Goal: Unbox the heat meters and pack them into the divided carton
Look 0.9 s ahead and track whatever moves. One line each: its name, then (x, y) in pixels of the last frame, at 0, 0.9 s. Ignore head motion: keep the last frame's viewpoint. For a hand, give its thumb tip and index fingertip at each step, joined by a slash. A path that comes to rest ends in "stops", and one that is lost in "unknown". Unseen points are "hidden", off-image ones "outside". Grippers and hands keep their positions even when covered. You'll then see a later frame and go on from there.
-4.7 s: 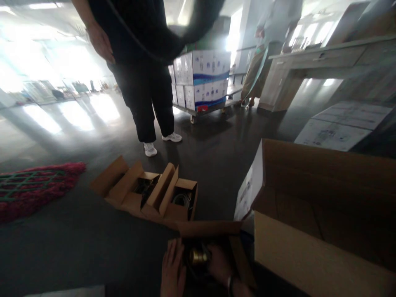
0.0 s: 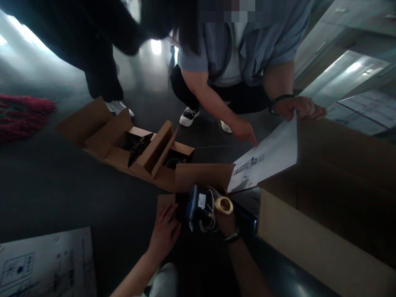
blue-faced heat meter with brass body and cable: (209, 209) (199, 210)
small brown cardboard box: (195, 194) (194, 203)
right hand: (209, 206)/(214, 201) (202, 203)/(202, 198)

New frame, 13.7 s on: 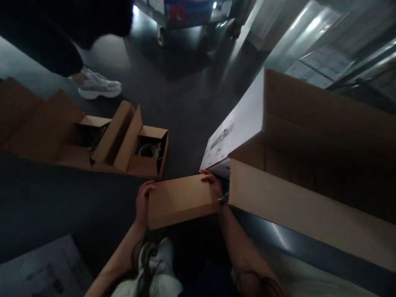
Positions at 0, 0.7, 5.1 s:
small brown cardboard box: (183, 200) (175, 197) hidden
left hand: (153, 191)/(154, 191) (154, 220)/(159, 210) (160, 164)/(157, 166)
right hand: (196, 184)/(191, 179) (196, 213)/(182, 188) (207, 253)/(198, 256)

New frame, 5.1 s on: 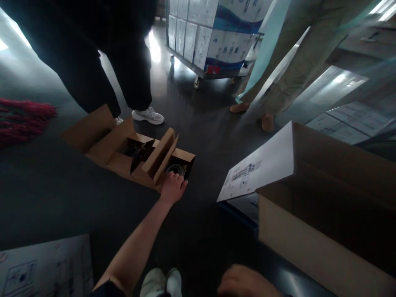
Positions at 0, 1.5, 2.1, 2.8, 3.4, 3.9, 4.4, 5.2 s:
blue-faced heat meter with brass body and cable: (177, 170) (186, 210) (193, 212) (207, 207) (218, 202) (222, 206) (221, 208) (217, 212)
small brown cardboard box: (174, 169) (189, 204) (192, 205) (185, 198) (186, 203) (185, 202) (183, 208) (186, 208)
left hand: (187, 182)/(183, 184) (158, 212)/(162, 208) (165, 212)/(168, 209) (169, 214)/(170, 212) (167, 216)/(169, 212) (168, 216)/(170, 214) (171, 214)/(172, 213) (174, 212)/(176, 210)
right hand: (227, 296)/(217, 296) (189, 220)/(192, 212) (196, 224)/(199, 218) unknown

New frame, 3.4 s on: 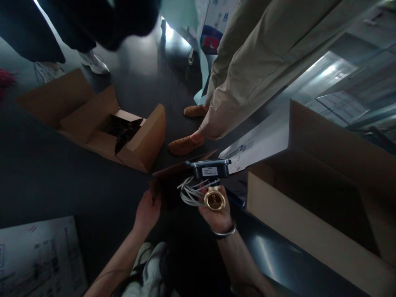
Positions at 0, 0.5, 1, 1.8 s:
blue-faced heat meter with brass body and cable: (208, 181) (212, 185) (210, 187) (207, 190)

